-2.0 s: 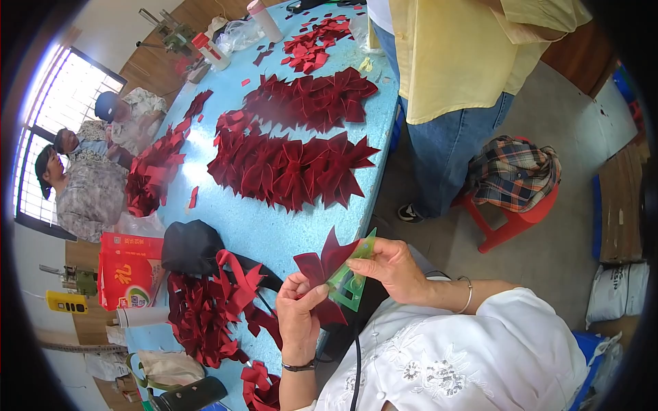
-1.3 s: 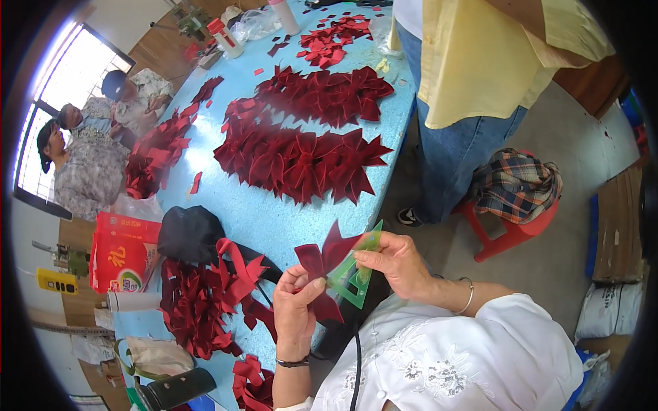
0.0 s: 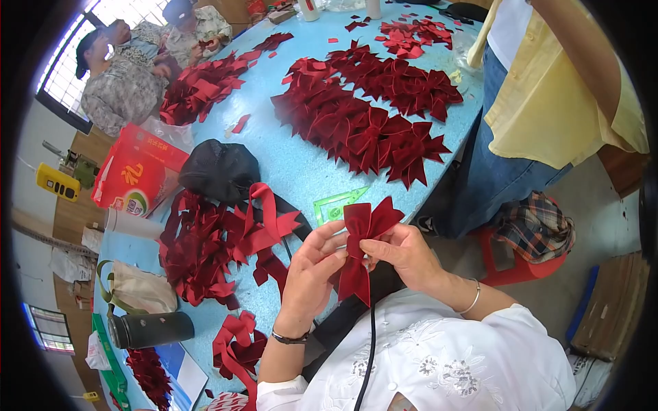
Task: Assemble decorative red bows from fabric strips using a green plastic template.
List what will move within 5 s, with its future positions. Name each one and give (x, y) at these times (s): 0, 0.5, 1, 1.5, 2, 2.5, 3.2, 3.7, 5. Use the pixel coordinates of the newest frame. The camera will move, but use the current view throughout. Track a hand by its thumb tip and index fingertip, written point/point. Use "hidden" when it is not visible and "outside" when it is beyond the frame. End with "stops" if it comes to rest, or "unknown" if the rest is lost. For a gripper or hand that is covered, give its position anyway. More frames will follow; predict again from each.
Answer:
dark red velvet bow: (357, 247) (366, 248) (372, 245) (374, 248) (372, 250) (372, 253) (372, 253) (370, 252) (375, 259)
left hand: (344, 254)/(344, 223) (342, 274)/(336, 246) (354, 278)/(330, 239) (354, 276)/(329, 251) (352, 275)/(332, 251) (349, 272)/(326, 250) (358, 271)/(328, 248) (343, 266)/(329, 247) (357, 289)/(358, 277)
right hand: (368, 243)/(362, 242) (379, 240)/(371, 236) (377, 236)/(369, 235) (379, 240)/(369, 239) (382, 239)/(368, 241) (381, 239)/(371, 243) (383, 243)/(372, 240) (378, 244)/(370, 237) (362, 267)/(364, 257)

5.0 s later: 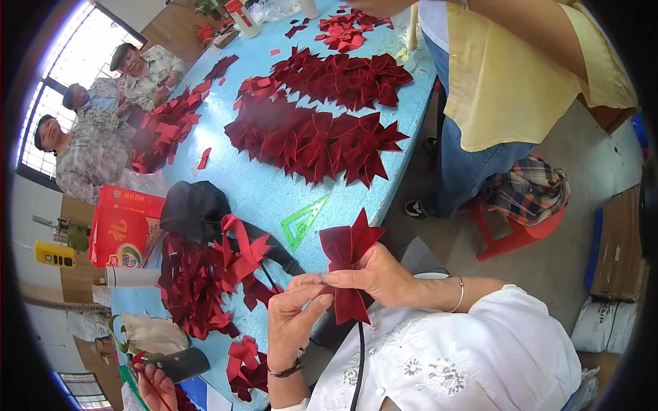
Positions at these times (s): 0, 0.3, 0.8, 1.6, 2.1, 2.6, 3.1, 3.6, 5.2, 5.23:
dark red velvet bow: (343, 269) (344, 268) (344, 271) (348, 264) (350, 265) (353, 265) (346, 273) (333, 279) (337, 287) (337, 287)
left hand: (332, 302)/(331, 290) (331, 302)/(329, 289) (326, 306)/(327, 292) (309, 287)/(306, 271) (333, 293)/(318, 263) (329, 294)/(318, 266) (328, 301)/(317, 267) (335, 288)/(328, 264) (331, 280)/(340, 274) (331, 280)/(340, 274)
right hand: (331, 280)/(332, 269) (331, 280)/(330, 261) (330, 279)/(329, 262) (339, 259)/(335, 250) (339, 265)/(337, 255) (340, 263)/(338, 253) (334, 277)/(334, 267) (342, 278)/(338, 274) (349, 262)/(342, 249) (349, 262)/(343, 249)

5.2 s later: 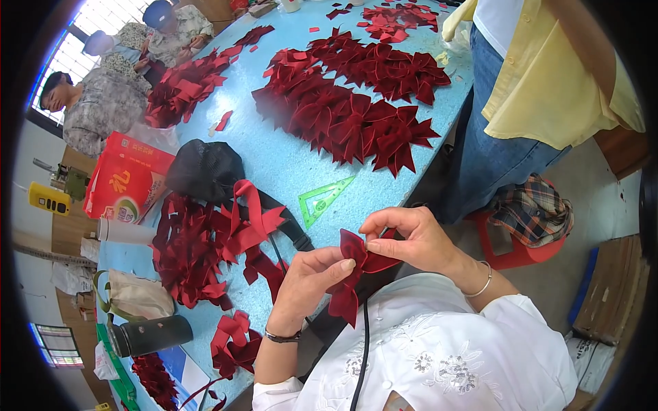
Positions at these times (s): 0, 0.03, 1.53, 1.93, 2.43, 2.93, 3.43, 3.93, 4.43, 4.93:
left hand: (350, 262)/(357, 258) (350, 262)/(357, 258) (349, 261)/(359, 258) (345, 264)/(358, 260) (348, 262)/(359, 259) (351, 262)/(361, 260) (350, 261)/(362, 258) (355, 261)/(364, 259) (352, 251)/(362, 255) (362, 252)/(368, 252)
right hand: (372, 246)/(366, 232) (372, 247)/(367, 232) (377, 246)/(366, 239) (373, 249)/(364, 241) (370, 252)/(363, 238) (375, 245)/(366, 237) (376, 250)/(366, 239) (374, 249)/(366, 239) (376, 238)/(369, 234) (378, 235)/(371, 229)

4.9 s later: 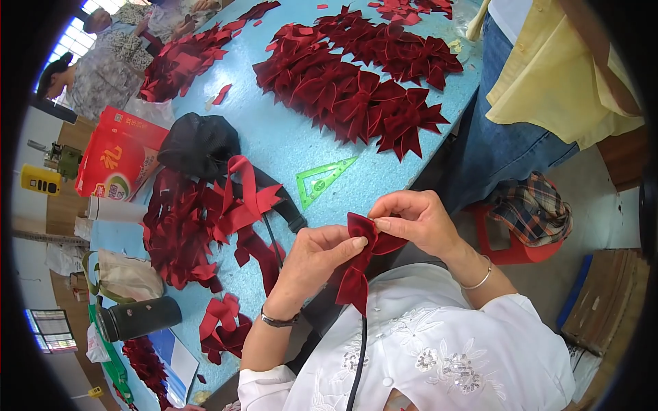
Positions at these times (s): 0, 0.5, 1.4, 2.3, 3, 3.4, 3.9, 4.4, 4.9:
left hand: (363, 238)/(368, 239) (357, 241)/(364, 241) (358, 244)/(356, 226) (352, 237)/(353, 226) (354, 242)/(355, 238) (343, 240)/(344, 234) (343, 241)/(343, 237) (357, 252)/(351, 234) (362, 250)/(370, 248)
right hand: (381, 221)/(373, 214) (379, 227)/(373, 221) (387, 228)/(382, 223) (382, 230)/(378, 225) (382, 233)/(379, 227) (375, 231)/(374, 226) (368, 235)/(362, 227) (365, 238)/(363, 230) (361, 236)/(365, 229)

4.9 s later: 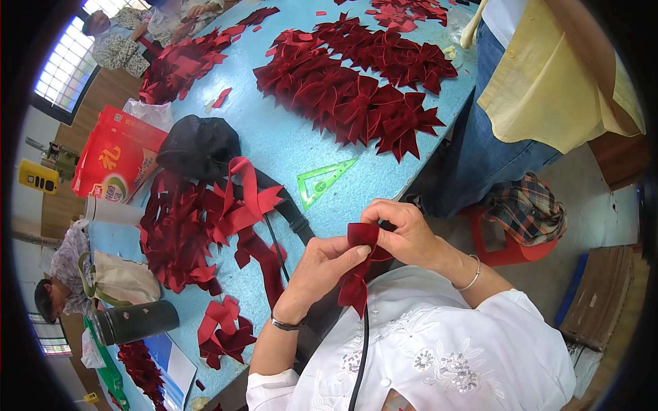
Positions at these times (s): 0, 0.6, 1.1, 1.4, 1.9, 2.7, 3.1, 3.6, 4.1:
dark red velvet bow: (360, 263) (354, 262) (351, 263) (349, 263) (350, 258) (356, 253) (352, 250) (350, 250) (356, 257)
left hand: (365, 247)/(372, 246) (359, 252)/(359, 264) (355, 250)/(354, 265) (355, 249)/(349, 268) (352, 248)/(353, 259) (355, 252)/(352, 265) (351, 248)/(353, 255) (350, 250)/(350, 259) (359, 254)/(356, 262)
right hand: (363, 234)/(366, 227) (372, 226)/(366, 219) (370, 229)/(362, 222) (363, 231)/(363, 225) (363, 225)/(366, 219) (365, 222)/(362, 223) (361, 225)/(360, 226) (368, 218)/(362, 217) (351, 225)/(351, 229)

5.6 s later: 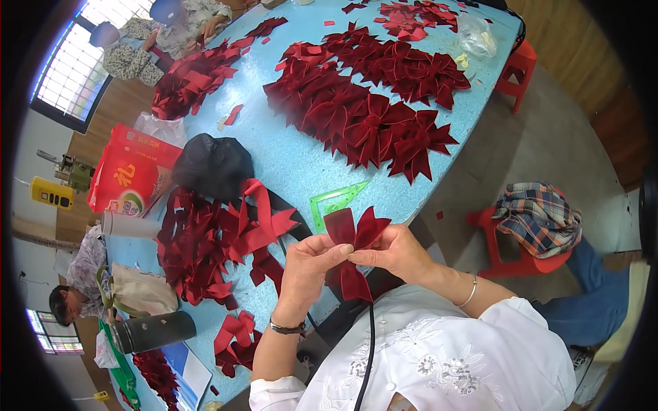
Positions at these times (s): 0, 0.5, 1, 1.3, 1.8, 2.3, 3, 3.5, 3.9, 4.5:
dark red velvet bow: (350, 252) (356, 264) (360, 270) (362, 272) (359, 271) (358, 274) (324, 262) (297, 247) (300, 245) (301, 226)
green plastic triangle template: (333, 201) (333, 201) (333, 201) (333, 201) (333, 201) (333, 201) (333, 201) (329, 211) (333, 214) (338, 220)
left hand: (344, 243)/(347, 244) (351, 274)/(353, 255) (350, 277)/(347, 252) (351, 271)/(355, 262) (352, 268)/(355, 271) (354, 269)/(355, 275) (325, 265)/(327, 258) (295, 253)/(295, 239) (300, 252)/(300, 240) (303, 229)/(304, 221)
right hand: (353, 254)/(351, 246) (369, 257)/(364, 253) (367, 262)/(361, 259) (365, 264)/(362, 266) (367, 265)/(363, 263) (362, 266)/(356, 255) (369, 217)/(368, 209) (339, 217)/(337, 194) (347, 220)/(353, 202) (367, 229)/(372, 219)

